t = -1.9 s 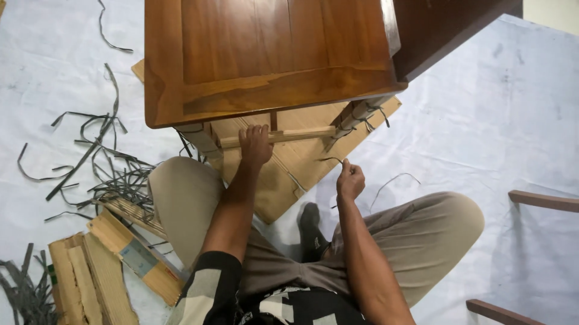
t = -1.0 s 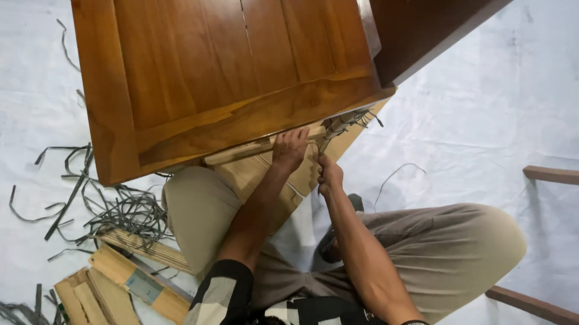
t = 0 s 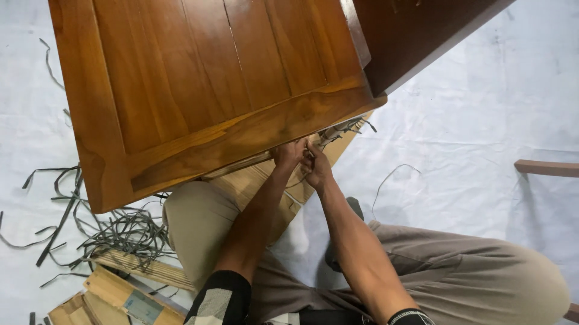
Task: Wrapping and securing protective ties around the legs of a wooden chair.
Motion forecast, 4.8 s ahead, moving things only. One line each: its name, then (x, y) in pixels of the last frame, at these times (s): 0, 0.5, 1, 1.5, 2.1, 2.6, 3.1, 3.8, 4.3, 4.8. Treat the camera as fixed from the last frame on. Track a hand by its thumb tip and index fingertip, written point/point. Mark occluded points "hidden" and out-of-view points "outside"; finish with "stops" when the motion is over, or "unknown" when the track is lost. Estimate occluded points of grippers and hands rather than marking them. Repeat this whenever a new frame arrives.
dark grey tie strip: (308, 155) (311, 141) (300, 145) (306, 140) (309, 146) (310, 144) (310, 143) (312, 137) (309, 138) (306, 138)
left hand: (305, 135)/(298, 142) (306, 133)/(291, 126) (310, 137)/(299, 139) (307, 132)/(298, 138) (308, 140)/(299, 136) (304, 144)/(297, 138) (312, 137)/(308, 136) stops
right hand: (309, 141)/(310, 148) (312, 139)/(312, 146) (311, 123)/(309, 129) (316, 131)/(309, 140) (306, 151)/(309, 140) (312, 148)/(307, 150) (316, 150)/(320, 151) (314, 142)/(317, 141) (315, 141)/(314, 140) (311, 142)/(310, 146)

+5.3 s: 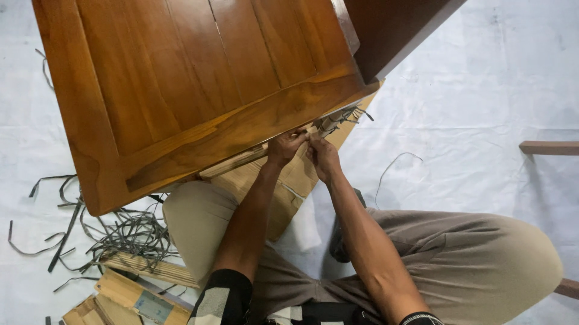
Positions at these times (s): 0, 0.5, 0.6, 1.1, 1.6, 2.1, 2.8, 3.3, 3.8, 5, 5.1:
left hand: (310, 135)/(306, 133) (302, 130)/(290, 134) (302, 128)/(290, 130) (306, 133)/(294, 140) (304, 136)/(304, 130) (308, 139)/(302, 136) (306, 138)/(301, 135) (306, 137)/(302, 135) (304, 137)/(302, 137) (302, 135)/(305, 133) (301, 134)/(305, 132)
right hand: (312, 138)/(310, 140) (310, 146)/(310, 145) (311, 146)/(310, 146) (312, 148)/(312, 146) (305, 141)/(305, 137) (307, 142)/(307, 142) (308, 139)/(308, 135) (306, 139)/(308, 137) (307, 140)/(307, 135) (306, 148)/(306, 149) (305, 148)/(306, 150)

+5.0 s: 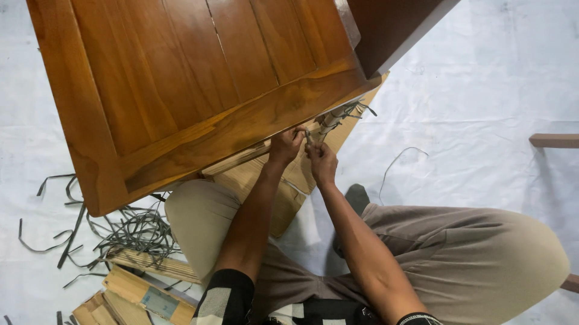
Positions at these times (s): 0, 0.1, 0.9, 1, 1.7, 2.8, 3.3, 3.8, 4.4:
dark grey tie strip: hidden hidden hidden hidden hidden (214, 206) (252, 197) (286, 191) (290, 180)
left hand: (304, 133)/(307, 131) (303, 132)/(307, 130) (282, 137)/(289, 126) (277, 146)/(284, 135) (223, 226)/(219, 219) (218, 212)/(211, 205) (242, 192)/(241, 189) (281, 181)/(279, 179) (264, 154)/(262, 142)
right hand: (308, 147)/(308, 147) (307, 147)/(309, 149) (291, 177)/(293, 175) (283, 184)/(287, 184) (243, 212)/(247, 209) (223, 208)/(221, 208) (258, 193)/(260, 196) (290, 194)/(292, 197) (293, 174)/(294, 179)

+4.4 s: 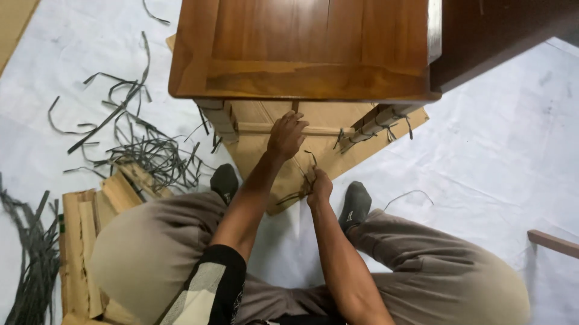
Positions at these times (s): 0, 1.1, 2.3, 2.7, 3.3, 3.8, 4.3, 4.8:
dark grey tie strip: (313, 170) (304, 146) (311, 127) (314, 124) (308, 138) (306, 136) (310, 132) (308, 136)
left hand: (302, 136)/(307, 124) (308, 132)/(309, 128) (307, 132)/(308, 130) (308, 132)/(305, 130) (310, 128)/(308, 126) (311, 128)/(309, 126) (311, 129)/(311, 126) (311, 124)/(311, 119)
right hand: (318, 166)/(317, 170) (302, 142)/(305, 138) (313, 118)/(311, 125) (338, 115)/(325, 115) (308, 143)/(315, 132) (302, 143)/(303, 148) (315, 142)/(312, 136) (308, 150)/(307, 155)

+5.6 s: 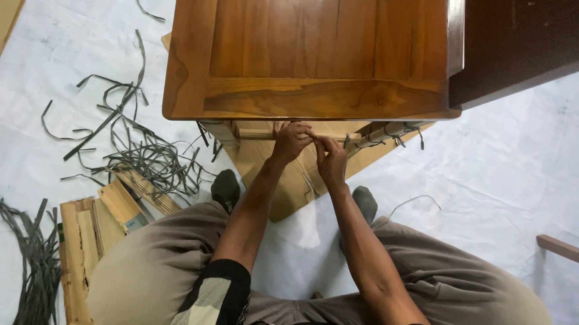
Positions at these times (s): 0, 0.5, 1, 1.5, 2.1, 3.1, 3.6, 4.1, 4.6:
left hand: (315, 139)/(314, 137) (316, 139)/(316, 136) (311, 130)/(312, 127) (317, 136)/(313, 133) (312, 126)/(311, 126) (316, 134)/(311, 134) stops

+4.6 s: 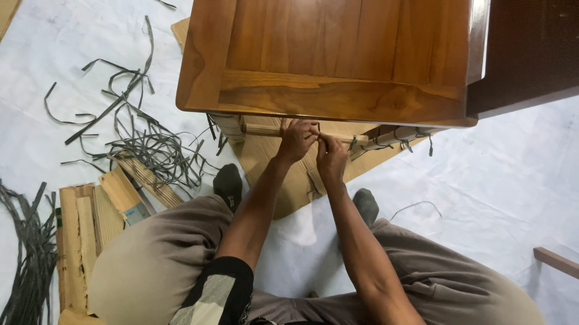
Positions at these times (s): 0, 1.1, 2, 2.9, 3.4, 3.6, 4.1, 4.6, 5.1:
left hand: (318, 138)/(318, 135) (318, 137)/(317, 135) (319, 139)/(318, 136) (315, 136)/(317, 135) (312, 135)/(320, 127) (305, 142)/(313, 121) (276, 167)/(280, 151) (227, 126)/(197, 120) (254, 120)/(224, 98)
right hand: (321, 139)/(319, 135) (322, 141)/(322, 139) (322, 143)/(321, 139) (321, 150)/(319, 152) (311, 161)/(312, 164) (299, 174)/(304, 180) (295, 184)/(301, 187) (381, 134)/(408, 127) (406, 118)/(423, 109)

